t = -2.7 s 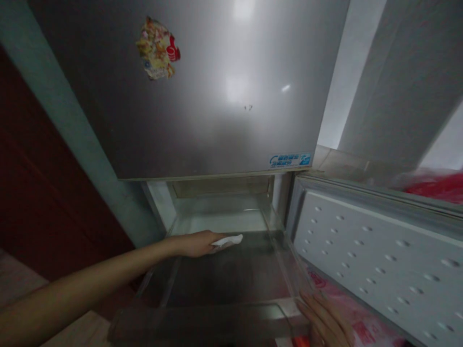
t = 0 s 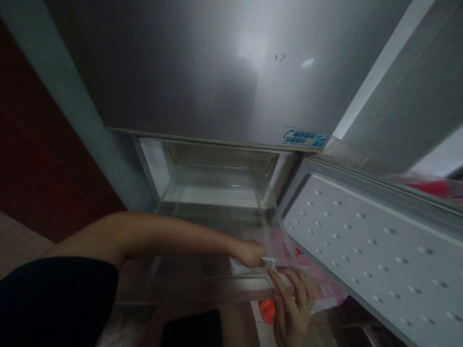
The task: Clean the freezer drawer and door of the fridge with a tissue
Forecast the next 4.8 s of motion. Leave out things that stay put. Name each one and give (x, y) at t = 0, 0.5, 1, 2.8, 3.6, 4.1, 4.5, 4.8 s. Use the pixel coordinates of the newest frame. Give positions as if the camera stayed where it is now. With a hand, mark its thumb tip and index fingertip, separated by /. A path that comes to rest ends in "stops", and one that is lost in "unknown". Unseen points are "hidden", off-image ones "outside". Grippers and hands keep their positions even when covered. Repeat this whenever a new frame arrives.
white tissue: (253, 264) (225, 271) (206, 274) (262, 254) (195, 246) (187, 246) (181, 245) (217, 244)
left hand: (263, 268)/(261, 274) (218, 276)/(219, 286) (199, 279)/(195, 288) (264, 267)/(259, 274) (188, 250)/(184, 261) unknown
right hand: (279, 292)/(272, 275) (267, 290)/(268, 270) (268, 296)/(286, 272) (265, 276)/(289, 250) (261, 274)/(284, 247) stops

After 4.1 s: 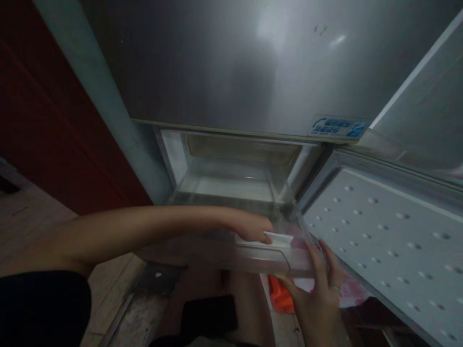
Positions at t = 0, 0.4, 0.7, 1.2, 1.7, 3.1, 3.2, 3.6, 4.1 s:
white tissue: (208, 235) (202, 234) (239, 235) (272, 259) (208, 243) (206, 234) (211, 236) (280, 245) hidden

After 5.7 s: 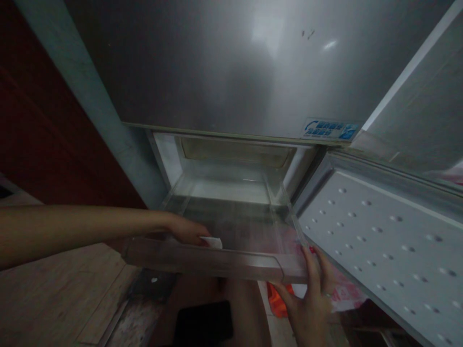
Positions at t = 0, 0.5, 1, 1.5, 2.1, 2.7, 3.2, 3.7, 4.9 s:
white tissue: (211, 243) (232, 246) (267, 251) (200, 239) (273, 248) (196, 242) (239, 247) (251, 245) hidden
left hand: (207, 248)/(205, 256) (228, 251)/(220, 255) (265, 257)/(259, 260) (196, 246)/(195, 251) (268, 254)/(260, 255) (191, 248)/(190, 258) (233, 251)/(227, 258) (247, 252)/(239, 257) unknown

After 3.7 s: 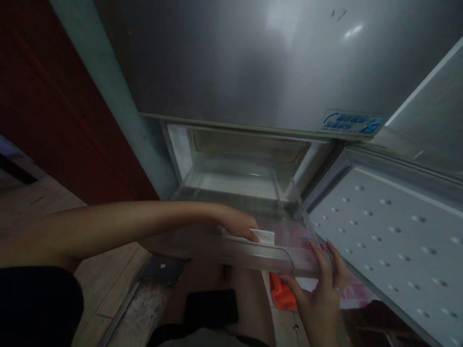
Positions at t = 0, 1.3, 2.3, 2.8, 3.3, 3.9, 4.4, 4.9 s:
white tissue: (260, 237) hidden (294, 252) (255, 246) (214, 239) (292, 258) (221, 243) (198, 218)
right hand: (284, 271)/(312, 244) (284, 270)/(310, 244) (286, 269)/(310, 244) (285, 271)/(313, 243) (284, 271)/(314, 243) (285, 271)/(313, 244) (284, 271)/(313, 242) (293, 276)/(321, 247)

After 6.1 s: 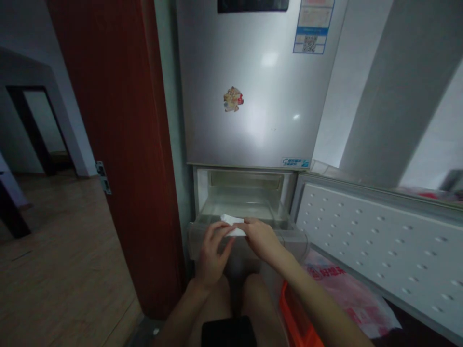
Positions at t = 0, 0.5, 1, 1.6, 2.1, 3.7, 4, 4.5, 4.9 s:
white tissue: (234, 226) (300, 240) (291, 238) (203, 231) (230, 236) (210, 226) (246, 233) (300, 229) (248, 227)
left hand: (230, 236)/(234, 231) (217, 258)/(217, 246) (215, 258)/(214, 242) (204, 254)/(206, 239) (199, 254)/(212, 241) (206, 244)/(210, 233) (204, 243)/(214, 232) (204, 243)/(215, 232) (211, 245)/(215, 231)
right hand: (246, 230)/(236, 228) (308, 260)/(294, 233) (288, 254)/(279, 228) (196, 238)/(187, 222) (225, 246)/(212, 229) (200, 239)/(192, 221) (247, 243)/(230, 227) (297, 243)/(290, 218) (247, 238)/(237, 217)

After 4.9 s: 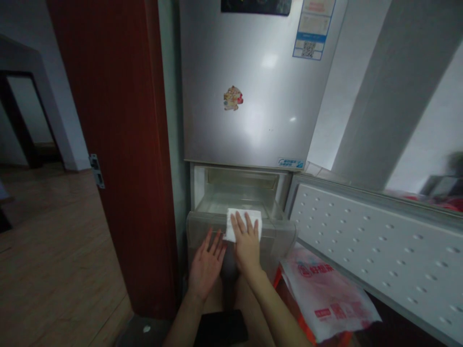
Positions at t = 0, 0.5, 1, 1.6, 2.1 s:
white tissue: (243, 226) (203, 221) (266, 229) (279, 227) (205, 221)
right hand: (242, 235)/(232, 215) (197, 229)/(189, 216) (271, 236)/(255, 222) (281, 242)/(267, 218) (199, 227)/(192, 213)

